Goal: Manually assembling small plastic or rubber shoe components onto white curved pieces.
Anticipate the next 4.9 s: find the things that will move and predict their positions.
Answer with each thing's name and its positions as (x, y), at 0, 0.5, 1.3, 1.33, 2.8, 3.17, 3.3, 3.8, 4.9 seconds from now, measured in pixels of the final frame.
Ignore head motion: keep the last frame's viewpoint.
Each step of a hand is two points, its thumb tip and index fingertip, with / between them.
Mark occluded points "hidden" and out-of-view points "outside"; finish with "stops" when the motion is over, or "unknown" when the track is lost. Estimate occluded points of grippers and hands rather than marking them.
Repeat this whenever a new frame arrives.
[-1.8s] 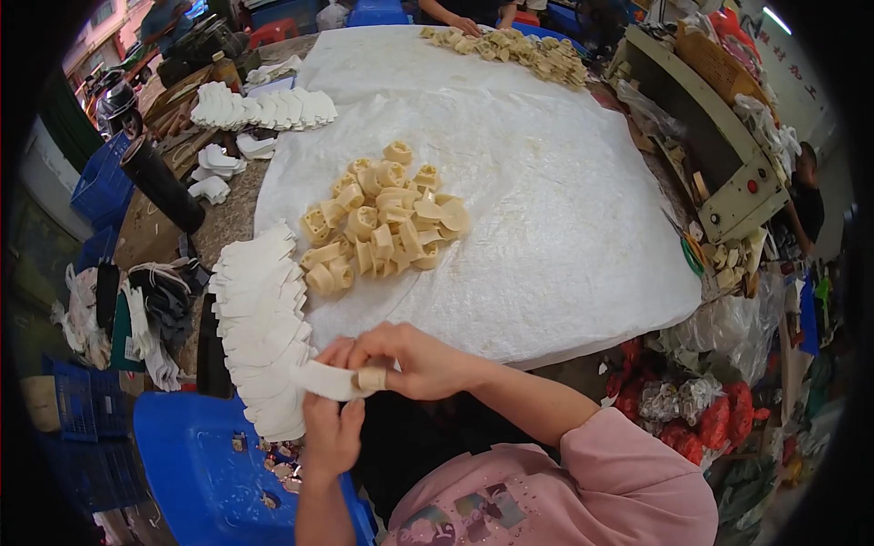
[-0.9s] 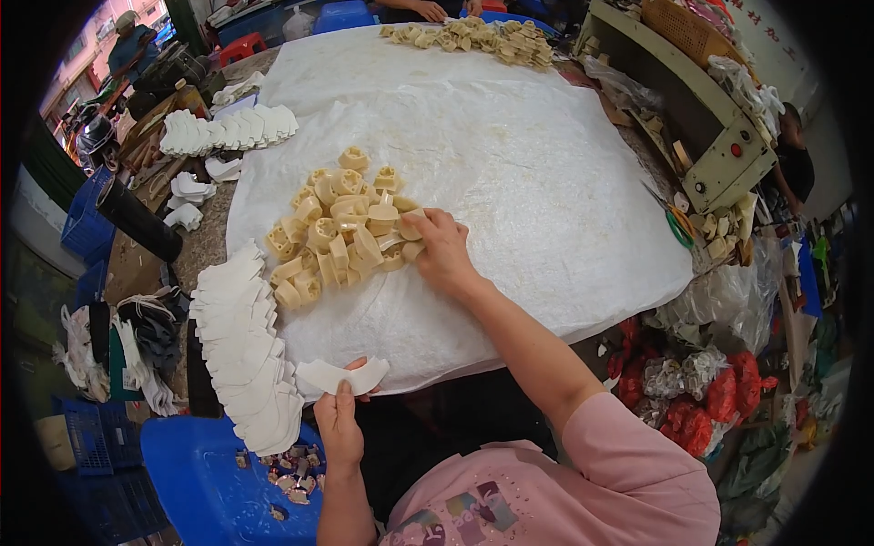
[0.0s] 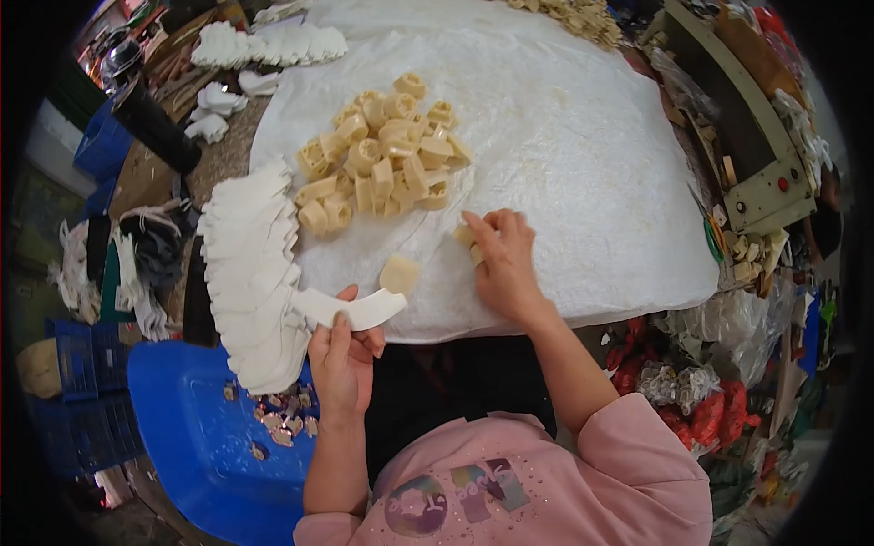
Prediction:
curved white strip with metallic pink face: (350, 313) (361, 319) (362, 337) (363, 337) (398, 348) (406, 359) (387, 340) (419, 330) (434, 359)
beige plastic shoe heel: (466, 236) (483, 269) (408, 345) (408, 345) (408, 352) (417, 360) (394, 344) (413, 359) (426, 363)
left hand: (342, 313)/(354, 288) (343, 320)/(369, 296) (368, 345)/(394, 313) (368, 346)/(393, 313) (403, 349)/(392, 341) (410, 354)/(403, 354) (395, 352)/(392, 351) (402, 369)/(396, 371) (412, 365)/(405, 371)
right hand: (491, 253)/(468, 218) (488, 280)/(488, 251) (421, 337)/(414, 331) (421, 336)/(413, 330) (420, 352)/(407, 348) (415, 363)/(404, 355) (415, 355)/(404, 343) (448, 319)/(427, 318) (425, 354)/(408, 324)

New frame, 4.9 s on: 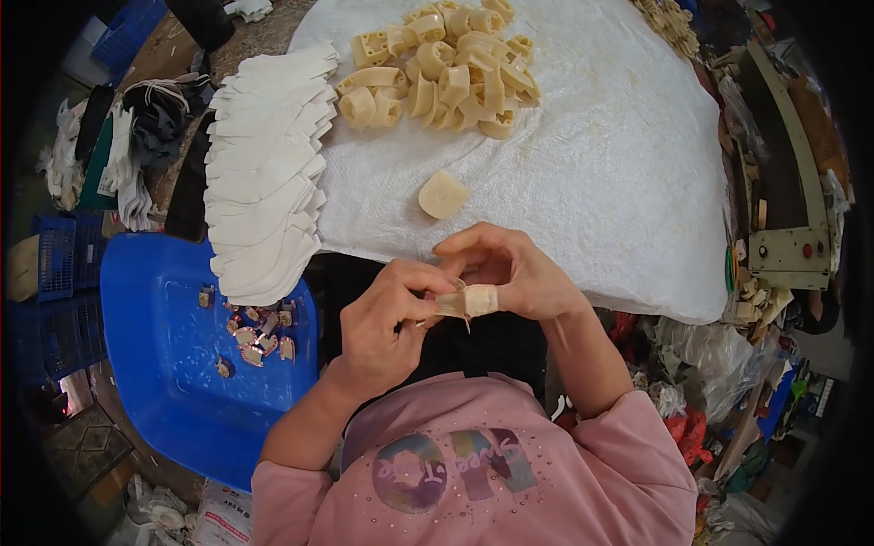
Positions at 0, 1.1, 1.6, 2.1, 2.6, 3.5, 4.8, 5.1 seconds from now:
curved white strip with metallic pink face: (462, 300) (441, 284) (436, 284) (439, 270) (437, 288) (430, 295) (423, 262) (433, 265)
beige plastic shoe heel: (451, 303) (454, 293) (458, 261) (441, 296) (442, 301) (443, 298) (435, 279) (443, 289)
left hand: (433, 303)/(427, 309) (444, 284)/(433, 275) (419, 319)/(435, 272) (419, 285)/(433, 236) (418, 288)/(423, 234) (449, 317)/(440, 240) (441, 289)/(432, 249) (457, 295)/(427, 268)
right hand: (453, 293)/(437, 254) (453, 282)/(460, 270) (456, 289)/(451, 235) (457, 277)/(431, 259) (428, 291)/(409, 271) (445, 276)/(421, 268) (452, 252)/(442, 253) (469, 256)/(444, 265)

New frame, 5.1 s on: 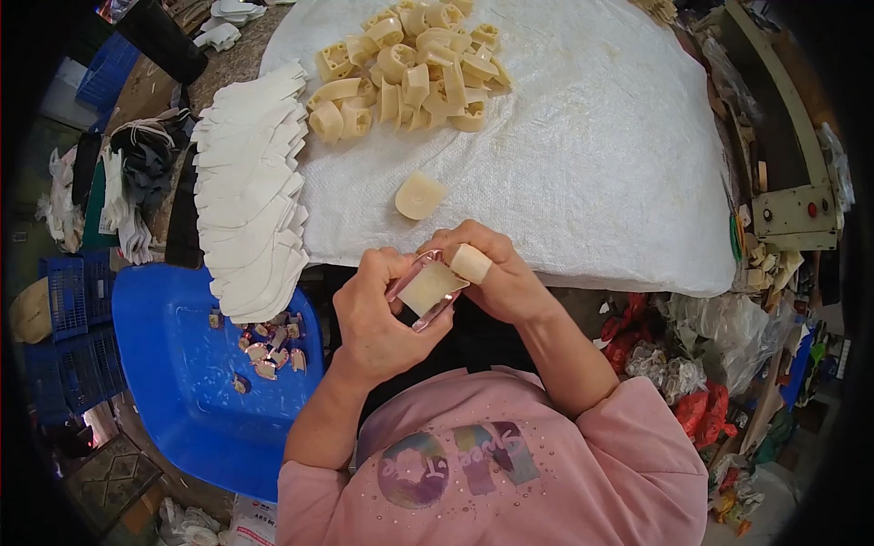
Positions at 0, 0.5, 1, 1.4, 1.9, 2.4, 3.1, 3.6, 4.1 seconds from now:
curved white strip with metallic pink face: (417, 266) (419, 248) (414, 244) (411, 260) (370, 283) hidden hidden hidden hidden
beige plastic shoe heel: (429, 288) (420, 277) (412, 273) (411, 272) (378, 301) hidden hidden hidden hidden
curved white strip with metallic pink face: hidden hidden hidden hidden hidden hidden (256, 207) (248, 172) (263, 265)
left hand: (445, 292)/(409, 270) (446, 274)/(401, 268) (446, 272)/(395, 261) (418, 290)/(415, 276) (364, 310)/(364, 296) (257, 330)/(248, 324) (259, 251)/(242, 235) (280, 260)/(261, 238) (293, 267)/(282, 226)
right hand: (451, 253)/(428, 264) (442, 246)/(415, 245) (432, 261)/(412, 239) (417, 280)/(405, 250) (381, 294)/(379, 267) (327, 198)/(306, 180) (306, 182)/(272, 184) (301, 185)/(291, 171) (316, 250)/(304, 238)

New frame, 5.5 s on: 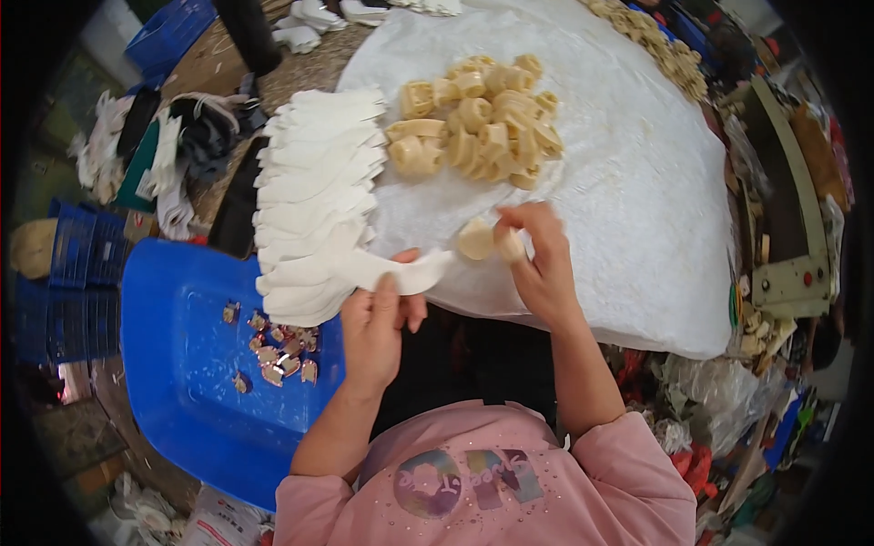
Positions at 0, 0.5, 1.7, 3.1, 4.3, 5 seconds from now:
beige plastic shoe heel: (477, 239) (465, 272) (471, 316) (470, 321) (476, 327) (464, 328)
curved white strip with metallic pink face: (389, 274) (374, 277) (427, 296) (461, 317) (493, 312) (481, 327)
left hand: (389, 276)/(412, 256) (369, 276)/(398, 255) (432, 303)/(463, 281) (465, 316)/(458, 314) (460, 336)/(468, 334) (459, 334)/(445, 336)
right hand: (488, 274)/(480, 244) (488, 290)/(475, 264) (484, 309)/(490, 305) (482, 327)/(472, 318) (519, 321)/(495, 307) (490, 317)/(478, 301)

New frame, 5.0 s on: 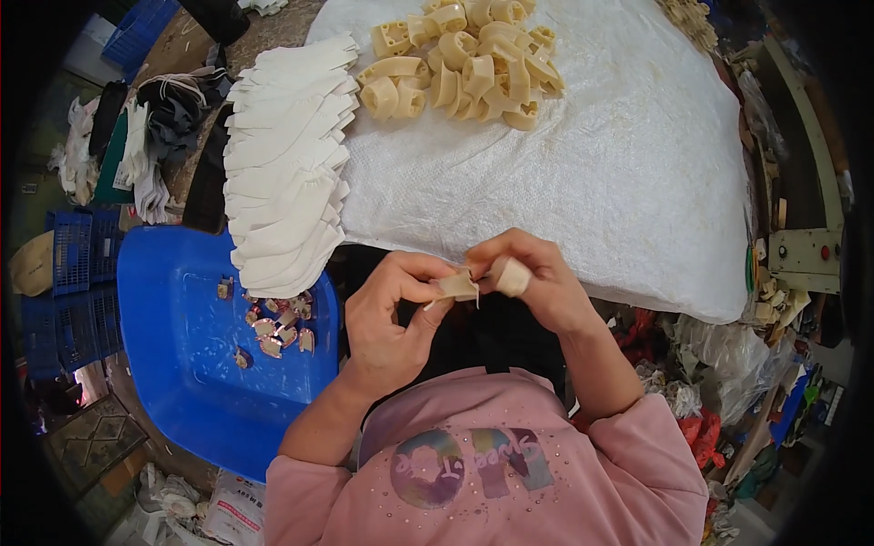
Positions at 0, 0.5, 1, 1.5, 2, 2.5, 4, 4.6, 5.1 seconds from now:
beige plastic shoe heel: (455, 287) (459, 290) (455, 257) (467, 263) (463, 286) (481, 313) (461, 272) (467, 273) (466, 285)
curved white strip with metallic pink face: (475, 285) (476, 296) (468, 267) (486, 273) (483, 284) (459, 280) (441, 256) (456, 250) (455, 265)
left hand: (449, 294)/(433, 297) (460, 290)/(449, 290) (461, 265)/(449, 260) (464, 279)/(452, 268) (454, 273)/(470, 222) (456, 311)/(463, 233) (474, 309)/(442, 206) (455, 295)/(452, 239) (482, 296)/(448, 269)
right hand: (485, 273)/(471, 254) (461, 274)/(445, 231) (474, 257)/(470, 241) (512, 259)/(494, 226) (463, 303)/(462, 253) (461, 282)/(458, 286) (489, 242)/(456, 219) (494, 237)/(471, 246) (491, 258)/(473, 254)

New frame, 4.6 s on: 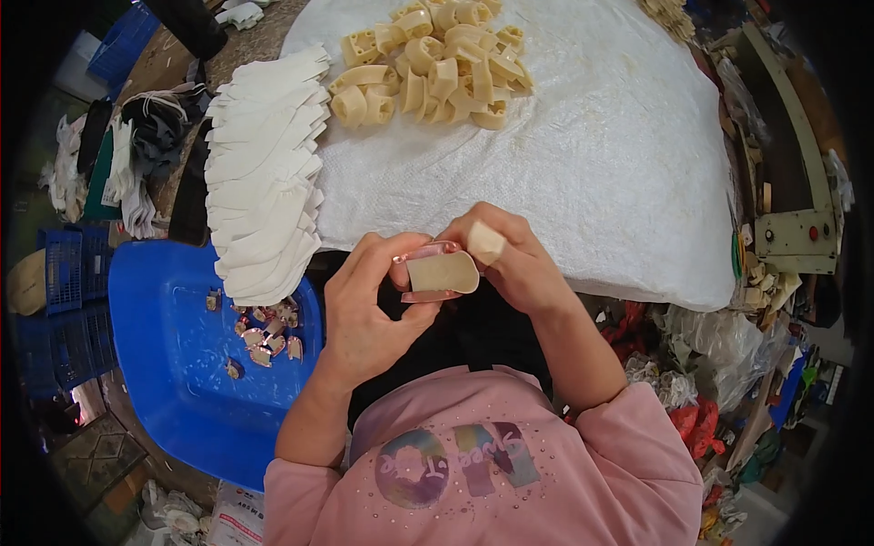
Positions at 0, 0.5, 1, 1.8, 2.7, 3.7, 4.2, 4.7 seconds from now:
beige plastic shoe heel: (441, 273) (441, 285) (437, 271) (396, 274) hidden hidden hidden hidden
curved white strip with metallic pink face: (430, 251) (430, 265) (440, 242) (395, 263) hidden hidden hidden hidden
curved white strip: hidden hidden hidden hidden (285, 251) (365, 226) (364, 230) (385, 252)
beige plastic shoe heel: hidden hidden hidden hidden hidden (472, 146) (464, 220) (440, 278)
left hand: (432, 295)/(425, 241) (459, 296)/(422, 270) (465, 275)/(417, 264) (394, 297)/(389, 284) (356, 319)/(351, 296) (351, 226)/(382, 205) (336, 231)/(372, 204) (384, 264)/(417, 239)
right hand: (466, 237)/(445, 247) (464, 258)/(446, 254) (468, 246)/(431, 234) (397, 287)/(399, 258) (344, 232)/(328, 219) (461, 177)/(474, 115) (483, 238)/(473, 204) (451, 268)/(452, 258)

